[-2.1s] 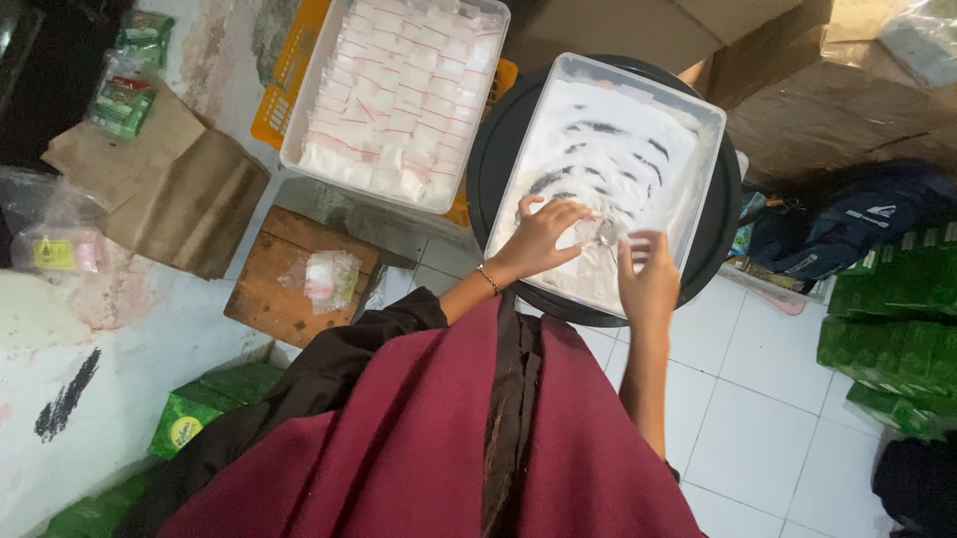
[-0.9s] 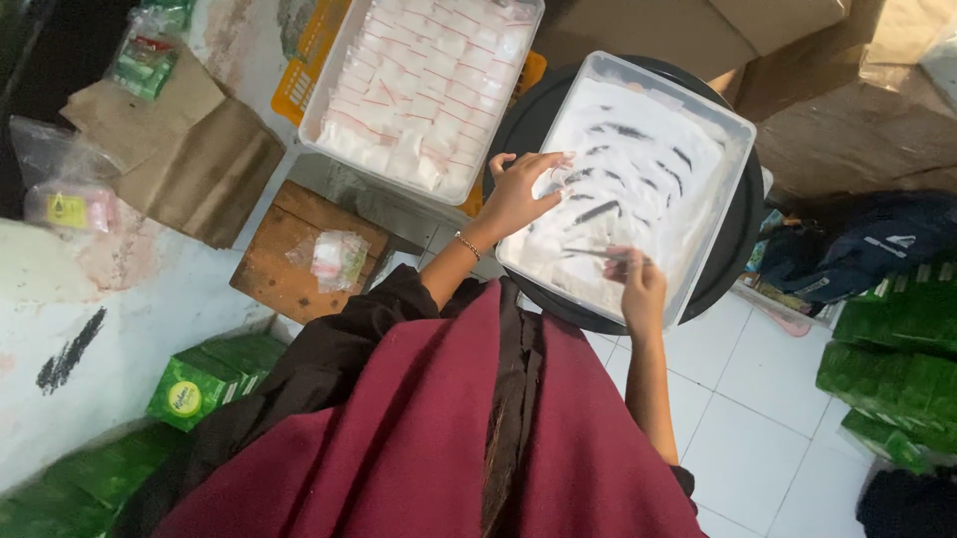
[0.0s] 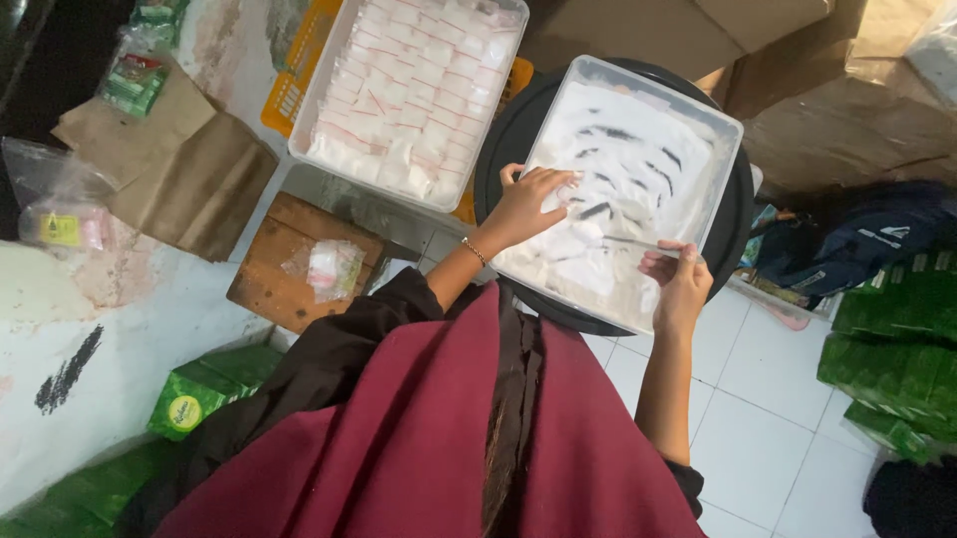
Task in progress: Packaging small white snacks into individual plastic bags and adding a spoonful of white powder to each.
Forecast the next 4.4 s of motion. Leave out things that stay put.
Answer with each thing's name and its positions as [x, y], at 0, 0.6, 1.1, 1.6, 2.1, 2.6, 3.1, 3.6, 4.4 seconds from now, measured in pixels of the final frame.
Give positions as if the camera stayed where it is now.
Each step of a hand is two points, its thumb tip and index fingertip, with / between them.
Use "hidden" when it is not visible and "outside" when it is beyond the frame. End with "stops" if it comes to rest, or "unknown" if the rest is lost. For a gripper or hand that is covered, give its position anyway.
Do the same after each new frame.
metal spoon: [625, 242] [639, 232] [631, 211] [606, 195] [587, 186] [582, 187] [586, 191] [594, 190] hidden
small clear zip bag with white filling: [564, 199] [567, 206] [574, 210] [571, 202] [567, 198] [565, 196] [577, 200] [585, 207] [585, 212]
left hand: [564, 215]/[575, 179] [566, 219]/[580, 185] [572, 225]/[584, 189] [566, 216]/[577, 179] [569, 218]/[568, 175] [572, 215]/[566, 182] [586, 221]/[582, 185] [592, 224]/[592, 185] [590, 235]/[592, 194]
right hand: [698, 247]/[664, 244] [730, 237]/[692, 239] [709, 197]/[675, 209] [655, 170]/[633, 191] [609, 164]/[604, 181] [606, 169]/[602, 178] [595, 180]/[601, 187] [608, 174]/[612, 182] [601, 186]/[609, 192]

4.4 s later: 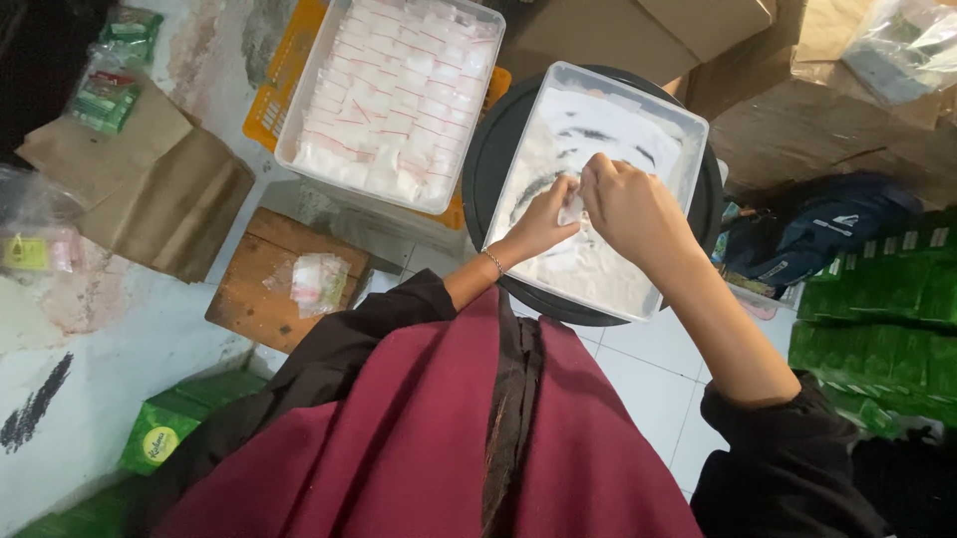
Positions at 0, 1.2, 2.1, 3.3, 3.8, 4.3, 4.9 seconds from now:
metal spoon: hidden hidden [591, 231] [609, 221] [624, 195] [610, 181] [589, 174]
small clear zip bag with white filling: [573, 206] [582, 207] [572, 173] [540, 183] [547, 190] stops
left hand: [579, 228]/[579, 188] [590, 226]/[585, 191] [574, 192]/[578, 157] [543, 198]/[546, 165] [548, 207]/[553, 172] [552, 209]/[560, 176] [556, 209]/[561, 176]
right hand: [590, 175]/[598, 181] [604, 174]/[612, 179] [627, 221]/[606, 229] [669, 208]/[642, 218] [710, 176]/[681, 190] [687, 150]/[656, 173] [640, 128]/[624, 161]

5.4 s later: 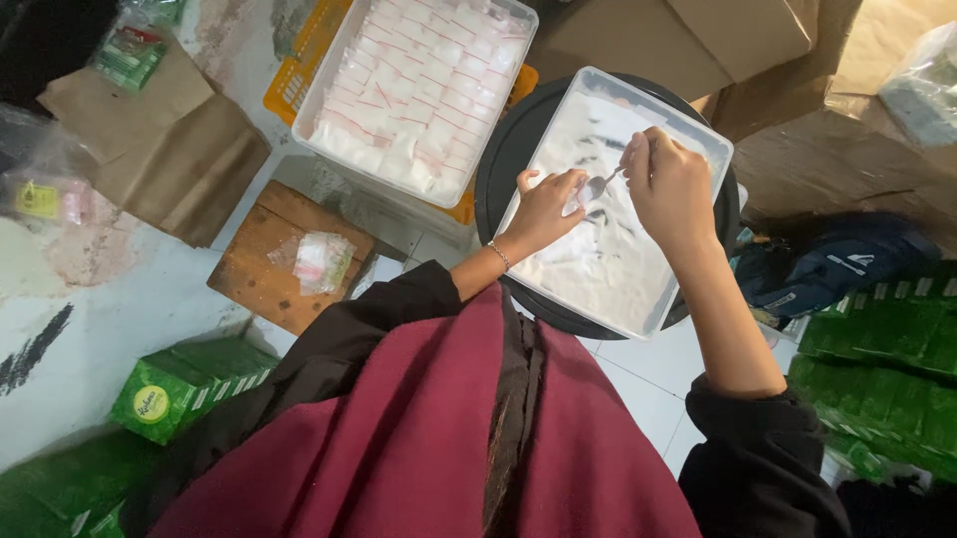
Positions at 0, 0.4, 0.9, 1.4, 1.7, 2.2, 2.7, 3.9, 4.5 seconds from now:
metal spoon: [610, 176] [641, 210] [605, 300] [600, 306] [600, 306] [600, 306] [600, 306] [600, 306] hidden
small clear zip bag with white filling: [577, 196] [569, 188] [570, 189] [575, 202] [582, 206] [594, 198] [602, 193] [574, 178] [428, 172]
left hand: [578, 213]/[587, 179] [572, 205]/[576, 171] [575, 203]/[577, 169] [583, 219]/[586, 184] [585, 220]/[586, 186] [576, 203]/[586, 188] [591, 200]/[596, 183] [574, 183]/[576, 171] [429, 176]/[430, 164]
right hand: [641, 136]/[635, 162] [674, 205]/[661, 220] [577, 327]/[587, 310] [599, 243]/[619, 233] [590, 215]/[600, 216] [620, 207]/[621, 205] [624, 197]/[627, 199] [601, 183]/[597, 191] [449, 162]/[455, 166]

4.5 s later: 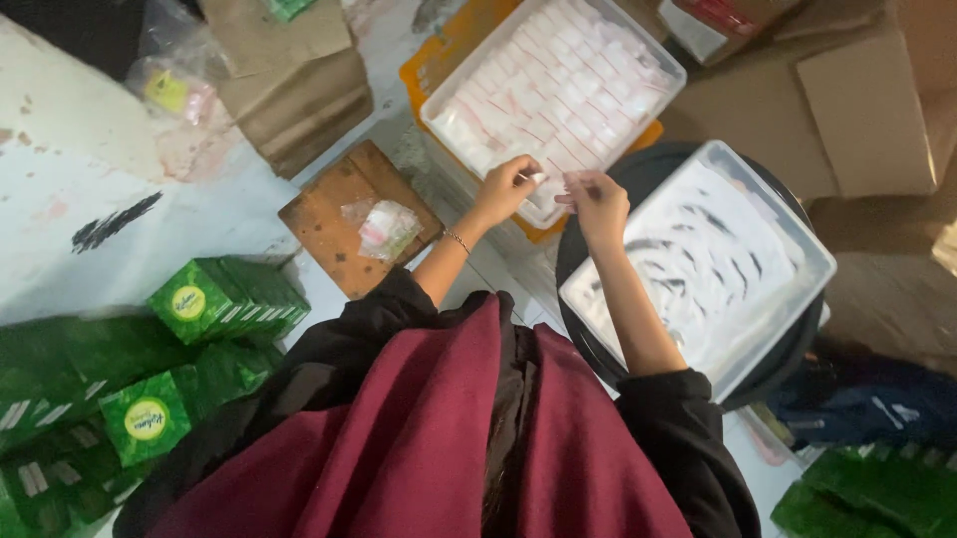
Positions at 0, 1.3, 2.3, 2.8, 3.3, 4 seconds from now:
small clear zip bag with white filling: [540, 179] [341, 178] [304, 249] [312, 259] [314, 254] [318, 248]
small empty clear zip bag: hidden hidden [287, 210] [287, 210] [284, 240] [278, 228]
clear pack of small zip bags: [387, 229] [387, 229] [387, 229] [372, 244] [393, 247] [393, 247]
left hand: [539, 184]/[545, 173] [347, 186]/[340, 181] [305, 248]/[308, 249] [309, 257]/[320, 262] [334, 261]/[333, 260] [322, 252]/[318, 243]
right hand: [568, 179]/[570, 184] [447, 130]/[447, 122] [369, 207]/[373, 202] [354, 226]/[354, 222] [331, 246]/[327, 229] [318, 228]/[315, 221]

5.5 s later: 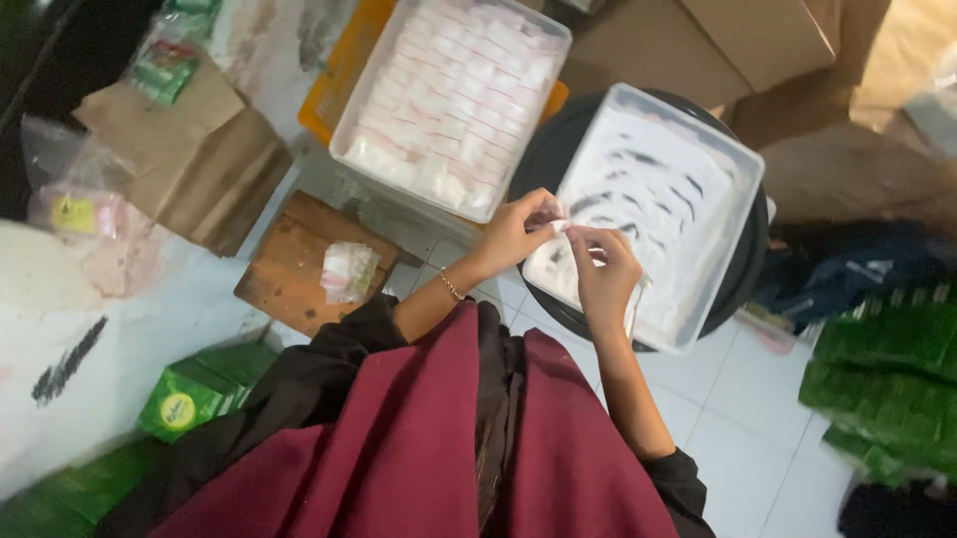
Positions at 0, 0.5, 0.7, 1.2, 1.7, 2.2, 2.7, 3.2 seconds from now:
small clear zip bag with white filling: [559, 227] [591, 242] [590, 243] [594, 246] hidden hidden hidden hidden
small empty clear zip bag: [565, 230] [607, 252] [607, 254] [611, 255] [615, 253] [626, 252] [629, 257] [608, 239]
left hand: [553, 231]/[558, 214] [586, 246]/[592, 235] [584, 245]/[591, 237] [589, 254]/[586, 242] [594, 258]/[589, 239] [603, 275]/[625, 227] [597, 271]/[619, 233] [588, 253]/[599, 217]
right hand: [569, 231]/[575, 233] [590, 253]/[604, 258] [595, 251]/[605, 255] [605, 249]/[610, 254] [616, 249]/[622, 253] [616, 258]/[632, 260] [632, 261]/[642, 262] [642, 330]/[624, 321]

